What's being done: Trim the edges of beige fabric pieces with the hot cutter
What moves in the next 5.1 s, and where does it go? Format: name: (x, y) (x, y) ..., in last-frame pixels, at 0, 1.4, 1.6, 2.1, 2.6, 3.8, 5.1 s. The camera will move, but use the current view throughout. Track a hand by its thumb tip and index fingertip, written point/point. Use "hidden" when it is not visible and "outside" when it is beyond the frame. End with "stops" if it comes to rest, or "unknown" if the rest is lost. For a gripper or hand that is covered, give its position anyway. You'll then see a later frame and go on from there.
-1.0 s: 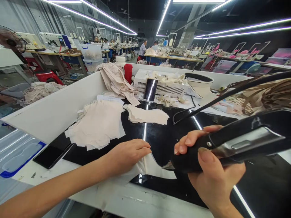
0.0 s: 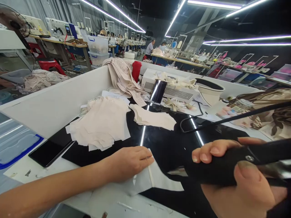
black handheld hot cutter: (246, 163) (209, 132) (214, 133) hidden hidden hidden hidden
beige fabric piece: (142, 178) (141, 176) (141, 175) (144, 180) (143, 181) (141, 168) (137, 167)
left hand: (144, 161)/(153, 160) (142, 161)/(150, 162) (143, 160)/(150, 162) (150, 167)/(152, 169) (146, 166)/(153, 169) (155, 178)/(163, 180) (154, 176)/(157, 178)
right hand: (230, 155)/(237, 140) (190, 132)/(201, 125) (191, 133)/(202, 127) (204, 139)/(215, 131) (196, 138)/(207, 131) (242, 173)/(254, 160) (206, 148)/(218, 140)

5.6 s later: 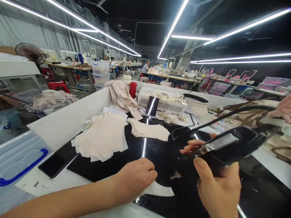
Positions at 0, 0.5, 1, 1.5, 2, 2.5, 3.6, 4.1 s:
black handheld hot cutter: (225, 148) (256, 165) stops
beige fabric piece: (148, 188) (146, 175) (150, 130) stops
beige fabric piece: (103, 136) (103, 136) (103, 136) (106, 138) (105, 138) (139, 171) (155, 165) (144, 167)
left hand: (151, 176)/(152, 180) (157, 144)/(157, 145) (141, 120)/(141, 120) (123, 119)/(120, 118) (117, 121)/(115, 124) (144, 157)/(138, 151) (149, 165)/(144, 166) (145, 186)/(147, 174)
right hand: (193, 153)/(209, 141) (152, 173)/(149, 162) (165, 126)/(163, 127) (158, 132)/(155, 130) (150, 145)/(148, 145) (144, 158)/(136, 160) (151, 160)/(144, 161) (171, 164)/(153, 153)

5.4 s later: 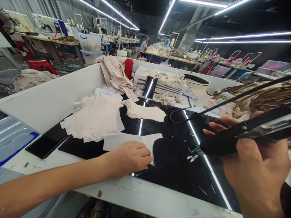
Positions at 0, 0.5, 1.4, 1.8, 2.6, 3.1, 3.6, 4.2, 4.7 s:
black handheld hot cutter: (248, 134) hidden (167, 124) (167, 125) (168, 128) (170, 128) (178, 126) (181, 124) hidden
left hand: (148, 165)/(146, 163) (151, 160)/(146, 165) (156, 160)/(152, 161) (149, 157)/(152, 162) (145, 158)/(150, 163) (146, 158)/(151, 163) (146, 160)/(151, 162) stops
right hand: (234, 134)/(256, 115) (220, 142)/(222, 118) (195, 150)/(199, 129) (194, 152)/(199, 129) (196, 154)/(202, 130) (195, 153)/(201, 129) (201, 148)/(205, 127) (197, 147)/(202, 128) (195, 146)/(201, 128)

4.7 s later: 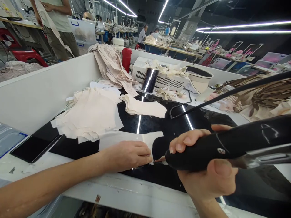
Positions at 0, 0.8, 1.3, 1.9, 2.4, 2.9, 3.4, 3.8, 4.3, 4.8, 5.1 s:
black handheld hot cutter: (232, 145) (277, 152) (288, 138) (285, 138) (280, 138) (279, 137) (285, 136) (276, 136) (290, 145) outside outside
beige fabric piece: (130, 140) (132, 150) (129, 150) (127, 149) (128, 150) (127, 150) (127, 149) (127, 149) (127, 149) (129, 149) (129, 149)
left hand: (148, 160)/(152, 161) (140, 169)/(150, 180) (165, 157)/(169, 158) (165, 158)/(165, 157) (165, 157)/(167, 155) (166, 163)/(169, 160) (165, 163)/(168, 159) (164, 163)/(169, 159) (165, 163)/(169, 159) (158, 162)/(161, 163) (153, 160)/(160, 163)
right hand: (212, 153)/(215, 128) (245, 156)/(244, 124) (241, 138)/(245, 124) (242, 142)/(236, 124) (233, 140)/(233, 124) (234, 139)/(232, 124) (239, 137)/(239, 124) (232, 139)/(233, 124) (245, 149)/(242, 129) (245, 151)/(242, 134) (244, 150)/(243, 132)

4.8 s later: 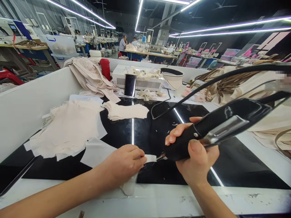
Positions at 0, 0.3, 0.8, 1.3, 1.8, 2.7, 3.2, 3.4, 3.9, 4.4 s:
black handheld hot cutter: (218, 127) (214, 127) (210, 125) (196, 121) (205, 123) (202, 129) (211, 131) (214, 137) (219, 151) (215, 152)
left hand: (143, 162)/(146, 163) (137, 161)/(145, 163) (137, 161)/(145, 163) (137, 161)/(144, 162) (137, 161)/(144, 163) (137, 161)/(144, 164) (136, 162)/(145, 161) (129, 162)/(141, 163) (130, 165)/(138, 169) (146, 193)/(145, 169)
right hand: (189, 136)/(191, 122) (188, 135)/(191, 121) (182, 131)/(188, 118) (174, 129)/(178, 115) (179, 129)/(186, 116) (177, 137)/(182, 122) (182, 137)/(188, 123) (182, 142)/(190, 127) (185, 154)/(195, 135) (186, 156)/(193, 136)

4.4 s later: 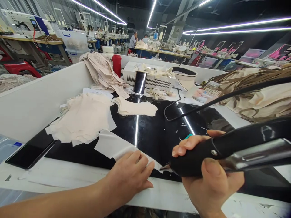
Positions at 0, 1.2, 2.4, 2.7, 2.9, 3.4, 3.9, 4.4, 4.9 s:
black handheld hot cutter: (234, 150) (202, 123) (224, 139) (228, 148) (224, 146) (221, 145) (221, 144) (220, 145) (213, 133)
left hand: (150, 186)/(151, 163) (148, 185)/(150, 164) (139, 151)/(140, 148) (143, 152)/(141, 145) (142, 153)/(140, 146) (137, 150)/(135, 152) (147, 169)/(151, 168) (143, 167)/(150, 164) (143, 166)/(149, 164)
right hand: (203, 151)/(209, 134) (173, 129)/(180, 117) (198, 143)/(207, 124) (209, 153)/(211, 132) (203, 152)/(205, 133) (197, 153)/(202, 132) (197, 153)/(202, 132) (197, 153)/(201, 131) (192, 137)/(199, 123)

